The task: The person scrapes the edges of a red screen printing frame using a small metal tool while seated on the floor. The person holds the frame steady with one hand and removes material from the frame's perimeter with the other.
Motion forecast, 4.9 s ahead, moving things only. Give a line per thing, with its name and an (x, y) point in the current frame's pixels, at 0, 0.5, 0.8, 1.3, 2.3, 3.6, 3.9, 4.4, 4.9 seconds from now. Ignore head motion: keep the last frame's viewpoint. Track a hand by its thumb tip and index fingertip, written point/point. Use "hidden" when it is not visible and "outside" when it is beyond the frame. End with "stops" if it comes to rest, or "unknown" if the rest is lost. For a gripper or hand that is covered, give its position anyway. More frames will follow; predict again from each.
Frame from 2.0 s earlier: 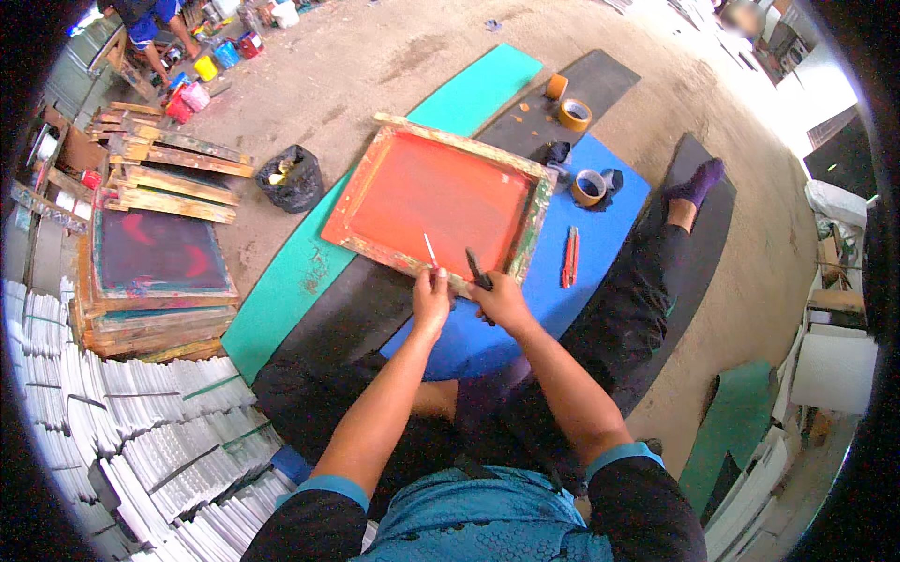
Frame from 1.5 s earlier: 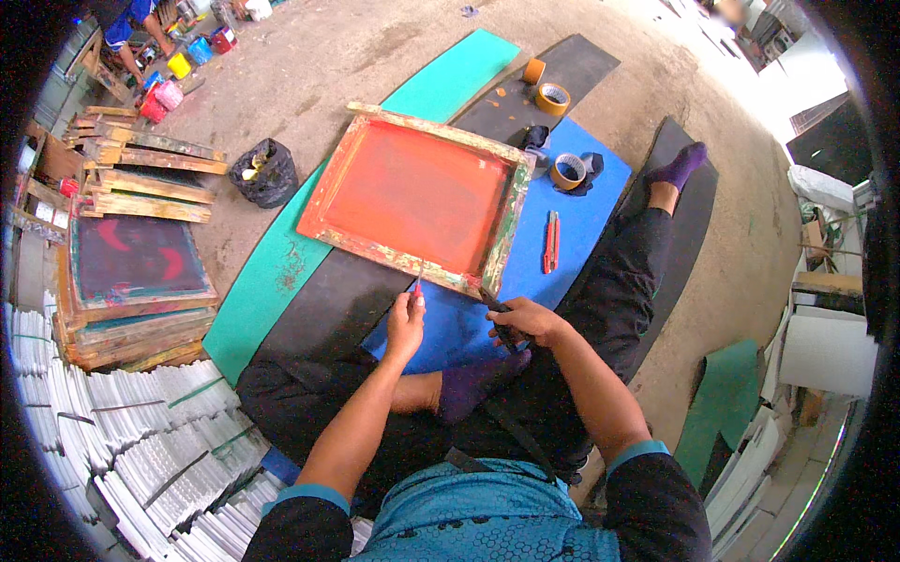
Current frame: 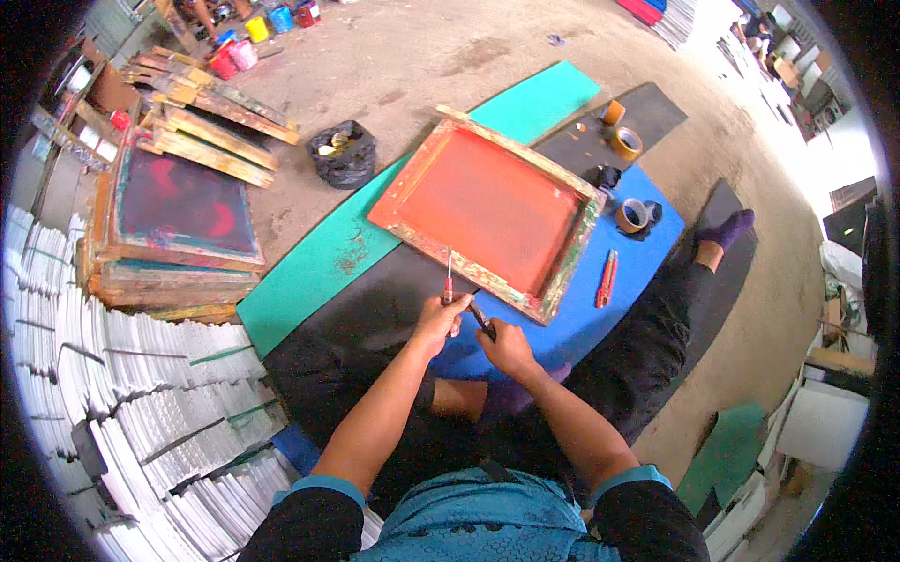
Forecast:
red-handled screwdriver: (449, 284) (342, 263) (328, 257) (445, 273) (477, 289) (344, 252) (433, 268) (468, 283) (467, 285)
black pliers: (484, 322) (435, 317) (465, 327) (527, 339) (533, 330) (486, 323) (524, 334) (538, 333) (531, 324)
left hand: (469, 297)/(468, 302) (366, 255)/(364, 262) (347, 249)/(352, 259) (460, 282)/(453, 296) (493, 296)/(489, 308) (362, 250)/(363, 261) (449, 278)/(448, 280) (482, 292)/(479, 291) (486, 293)/(484, 296)
right hand: (479, 334)/(491, 332) (426, 322)/(433, 324) (456, 331)/(458, 333) (518, 339)/(520, 345) (532, 335)/(544, 341) (474, 329)/(481, 337) (516, 335)/(518, 341) (526, 333)/(532, 341) (526, 332)/(537, 339)

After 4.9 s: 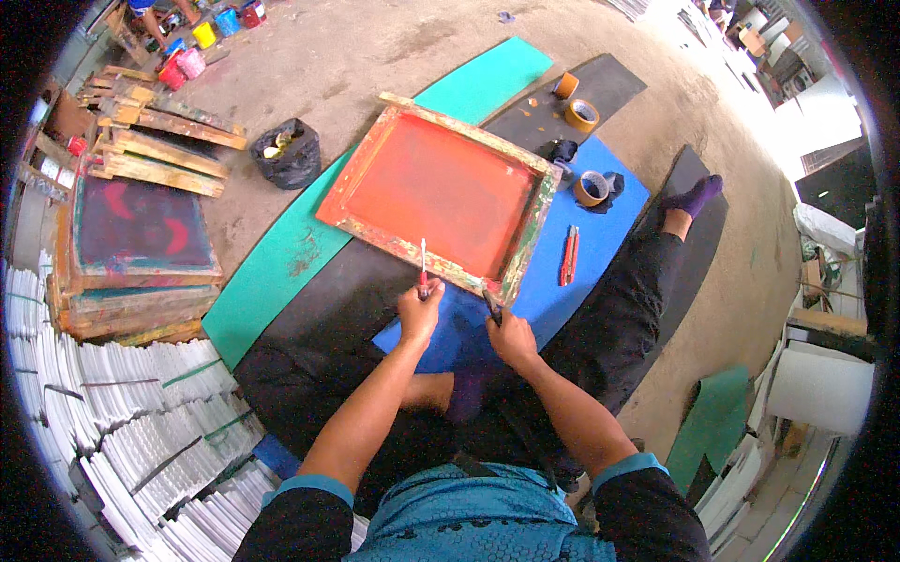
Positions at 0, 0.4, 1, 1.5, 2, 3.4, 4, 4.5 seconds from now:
red-handled screwdriver: (423, 275) (411, 276) (278, 261) (368, 258) (396, 272) (443, 278) (402, 275) (286, 253)
black pliers: (494, 309) (449, 315) (404, 315) (486, 315) (489, 313) (488, 306) (442, 307) (411, 315)
left hand: (443, 281)/(441, 285) (430, 290)/(430, 295) (297, 255)/(297, 262) (385, 264)/(380, 276) (413, 281)/(409, 294) (460, 284)/(461, 293) (423, 285)/(420, 290) (305, 249)/(304, 255)
right hand: (489, 318)/(501, 323) (442, 325)/(458, 327) (397, 327)/(407, 327) (475, 318)/(479, 322) (477, 314)/(480, 307) (483, 311)/(496, 315) (439, 319)/(450, 317) (401, 324)/(409, 325)

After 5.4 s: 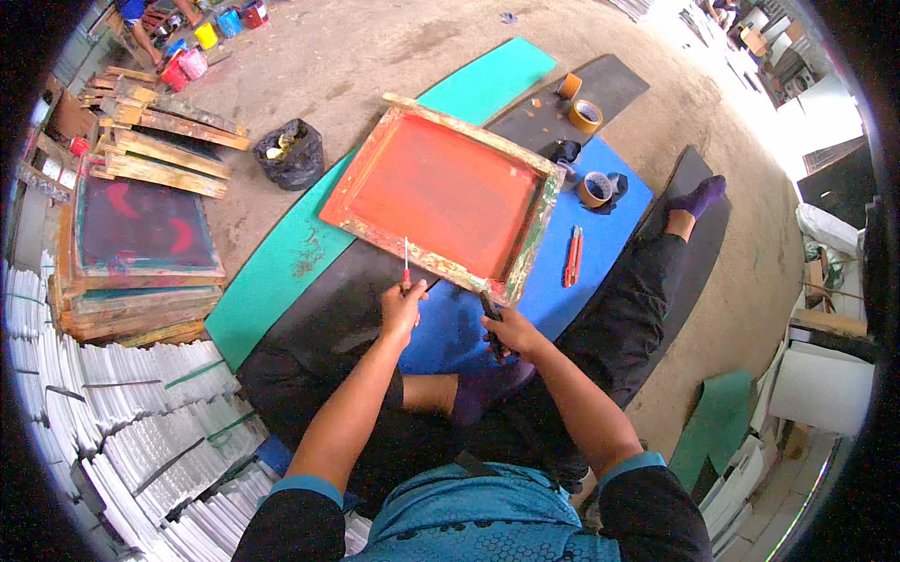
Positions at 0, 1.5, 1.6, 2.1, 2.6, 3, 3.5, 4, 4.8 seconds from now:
red-handled screwdriver: (406, 274) (439, 277) (438, 276) (431, 275) (337, 262) (303, 254) (283, 253) (430, 286) (448, 291)
black pliers: (492, 318) (485, 308) (487, 312) (470, 319) (378, 304) (362, 299) (420, 314) (494, 316) (500, 309)
left hand: (423, 282)/(419, 293) (456, 287)/(454, 294) (458, 285)/(456, 291) (442, 276)/(453, 287) (355, 269)/(362, 275) (325, 251)/(328, 258) (301, 250)/(302, 265) (436, 291)/(426, 286) (459, 298)/(450, 287)
right hand: (480, 321)/(486, 326) (482, 313)/(496, 312) (483, 319)/(496, 321) (466, 328)/(480, 327) (369, 313)/(379, 316) (353, 307)/(356, 307) (410, 318)/(412, 318) (487, 314)/(484, 320) (487, 312)/(493, 307)

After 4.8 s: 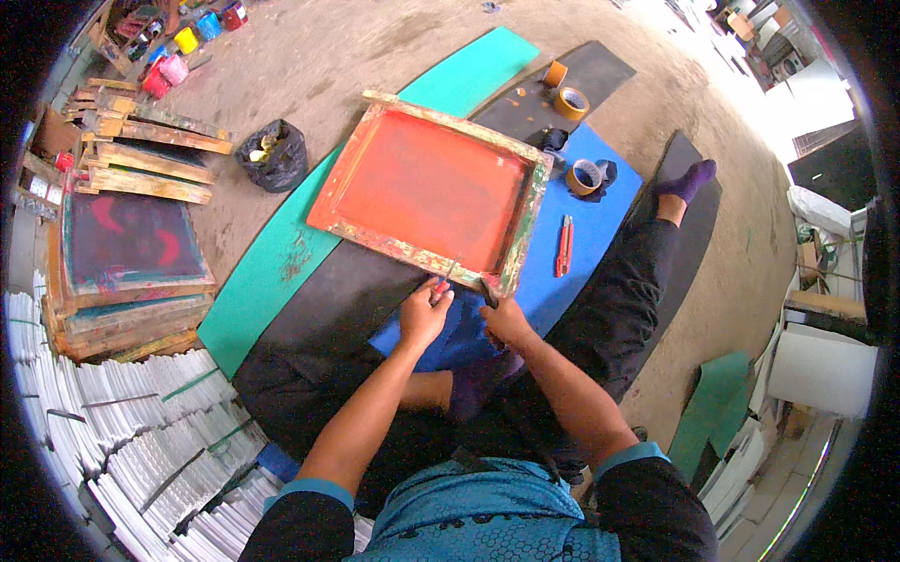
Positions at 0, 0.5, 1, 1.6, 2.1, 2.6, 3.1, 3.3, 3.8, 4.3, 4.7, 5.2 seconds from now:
red-handled screwdriver: (439, 287) (437, 274) (346, 269) (268, 266) (376, 264) (423, 272) (428, 275) (406, 274) (304, 263) (313, 259) (410, 277) (432, 272)
black pliers: (492, 302) (479, 296) (388, 300) (406, 314) (467, 309) (477, 302) (464, 302) (442, 308) (383, 304) (455, 311) (482, 302) (482, 292)
left hand: (451, 293)/(441, 283) (446, 285)/(443, 288) (362, 273)/(359, 284) (287, 263)/(287, 269) (392, 272)/(391, 284) (436, 285)/(435, 288) (443, 282)/(441, 295) (428, 285)/(424, 295) (326, 262)/(326, 267) (333, 261)/(339, 270) (423, 286)/(423, 293) (442, 281)/(441, 282)
right hand: (480, 306)/(485, 300) (470, 305)/(480, 309) (384, 314)/(399, 312) (396, 323)/(404, 323) (456, 309)/(458, 315) (463, 302)/(469, 310) (461, 310)/(473, 313) (442, 317)/(454, 317) (380, 319)/(392, 317) (447, 311)/(448, 314) (473, 295)/(469, 302) (471, 298)/(478, 300)

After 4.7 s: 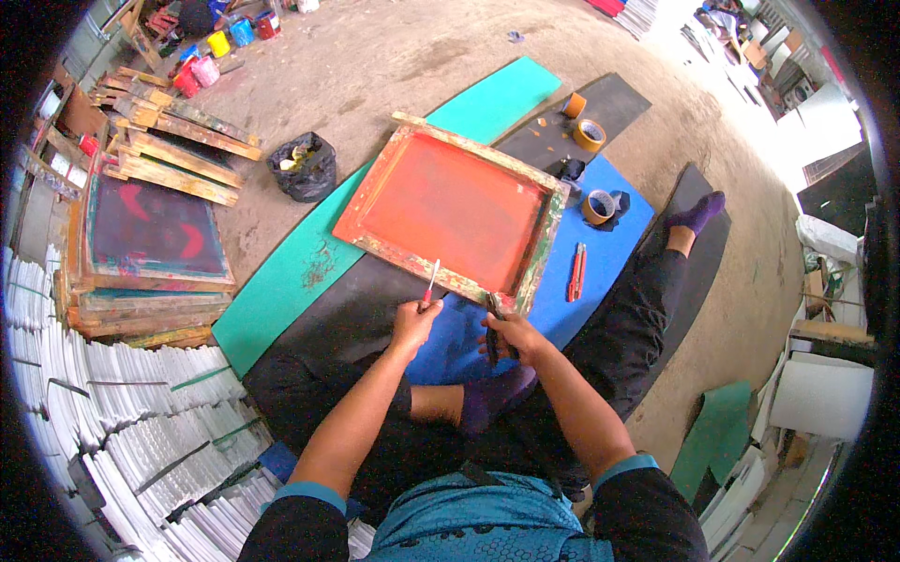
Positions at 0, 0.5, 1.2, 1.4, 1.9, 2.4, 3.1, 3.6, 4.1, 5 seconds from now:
red-handled screwdriver: (427, 294) (449, 291) (405, 293) (342, 279) (316, 275) (396, 283) (411, 290) (411, 292) (413, 289) (289, 275)
black pliers: (495, 322) (495, 313) (440, 328) (422, 325) (459, 324) (475, 321) (476, 309) (479, 310) (451, 316) (430, 326)
left hand: (440, 303)/(439, 310) (459, 299)/(457, 301) (423, 303)/(418, 312) (365, 281)/(363, 285) (335, 272)/(339, 278) (411, 285)/(409, 298) (425, 293)/(427, 305) (427, 297)/(430, 309) (430, 296)/(431, 306) (310, 267)/(313, 276)
right hand: (487, 314)/(483, 322) (485, 318)/(491, 321) (433, 341)/(445, 335) (414, 338)/(420, 336) (450, 325)/(451, 326) (464, 319)/(468, 325) (472, 318)/(485, 322) (477, 316)/(488, 318) (452, 325)/(466, 326) (419, 329)/(425, 335)

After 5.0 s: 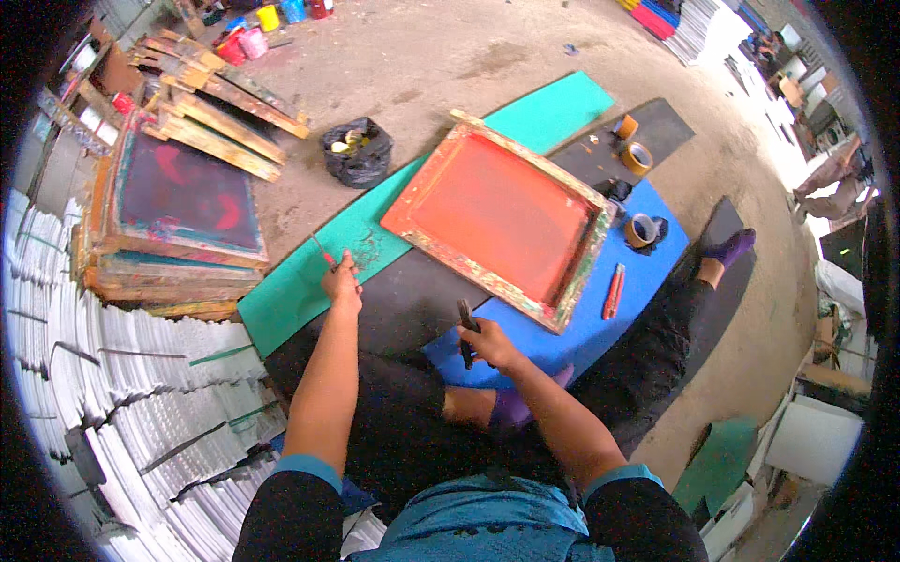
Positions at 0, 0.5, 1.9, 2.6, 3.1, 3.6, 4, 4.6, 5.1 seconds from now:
red-handled screwdriver: (328, 257) (446, 283) (378, 262) (405, 273) (442, 289) (445, 290) (433, 285) (337, 262) (394, 265)
black pliers: (468, 327) (514, 323) (448, 315) (511, 323) (522, 322) (513, 317) (464, 320) (462, 327) (511, 318)
left hand: (351, 253)/(352, 262) (462, 290)/(462, 300) (401, 266)/(399, 271) (425, 279)/(423, 287) (456, 298)/(452, 309) (461, 300)/(457, 309) (452, 296)/(447, 304) (355, 252)/(356, 260) (412, 263)/(413, 276)
right hand: (458, 329)/(462, 335) (506, 320)/(504, 326) (443, 328)/(451, 322) (504, 320)/(504, 324) (509, 320)/(511, 328) (506, 325)/(514, 330) (459, 333)/(472, 332) (451, 331)/(458, 334) (502, 315)/(503, 321)

